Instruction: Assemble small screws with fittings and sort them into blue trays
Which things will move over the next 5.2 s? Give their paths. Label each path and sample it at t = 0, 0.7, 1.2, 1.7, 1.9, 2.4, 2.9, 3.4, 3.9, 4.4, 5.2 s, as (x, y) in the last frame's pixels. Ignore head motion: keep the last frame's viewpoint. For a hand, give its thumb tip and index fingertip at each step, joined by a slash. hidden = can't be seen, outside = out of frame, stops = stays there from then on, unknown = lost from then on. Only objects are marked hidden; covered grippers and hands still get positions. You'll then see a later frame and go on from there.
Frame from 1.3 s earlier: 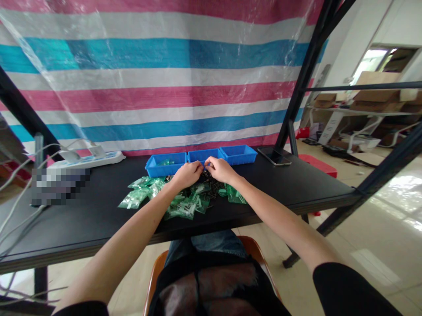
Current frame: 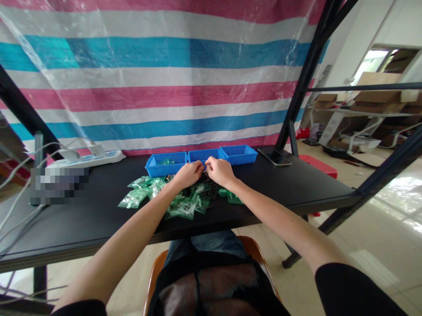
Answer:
right hand: (209, 165)/(205, 164) (209, 164)/(205, 164) (216, 160)/(218, 165) (215, 162)/(211, 166) (210, 164)/(204, 160) (207, 161)/(205, 162) (207, 162)/(202, 161) (206, 162)/(201, 163) (207, 162)/(201, 165) (206, 161)/(199, 160) (208, 160)/(203, 159)

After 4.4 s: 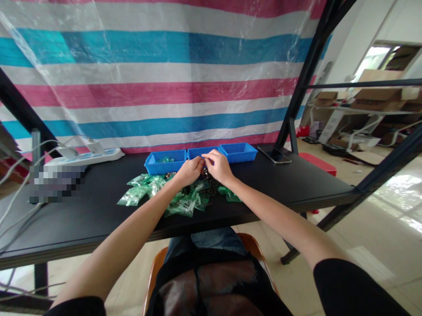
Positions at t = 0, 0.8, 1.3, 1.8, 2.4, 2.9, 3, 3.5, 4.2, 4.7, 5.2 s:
left hand: (203, 160)/(203, 167) (201, 160)/(203, 167) (202, 161)/(204, 164) (202, 160)/(204, 165) (202, 161)/(203, 159) (202, 158)/(202, 159) (202, 158)/(202, 160) (202, 160)/(202, 158) (202, 158)/(201, 161) stops
right hand: (206, 158)/(199, 157) (207, 158)/(203, 157) (207, 159)/(204, 159) stops

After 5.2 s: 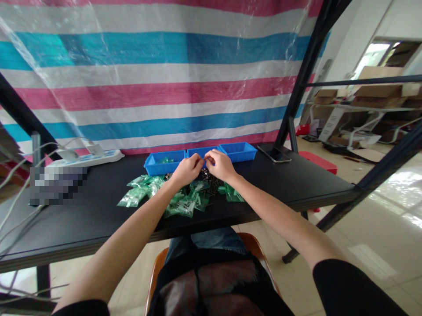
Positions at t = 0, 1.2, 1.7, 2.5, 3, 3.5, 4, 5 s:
right hand: (208, 160)/(205, 161) (208, 160)/(204, 162) (208, 160)/(205, 162) (209, 162)/(211, 169) (207, 162)/(204, 159) stops

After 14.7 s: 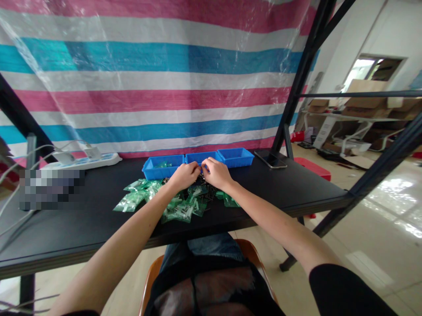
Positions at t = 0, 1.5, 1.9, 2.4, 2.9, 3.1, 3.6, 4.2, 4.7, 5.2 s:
left hand: (198, 167)/(198, 173) (199, 166)/(198, 173) (200, 165)/(197, 173) (199, 160)/(197, 172) (200, 161)/(196, 174) (200, 159)/(196, 173) (198, 158)/(195, 171) (200, 166)/(201, 162) (199, 165)/(199, 164) (199, 165)/(199, 166)

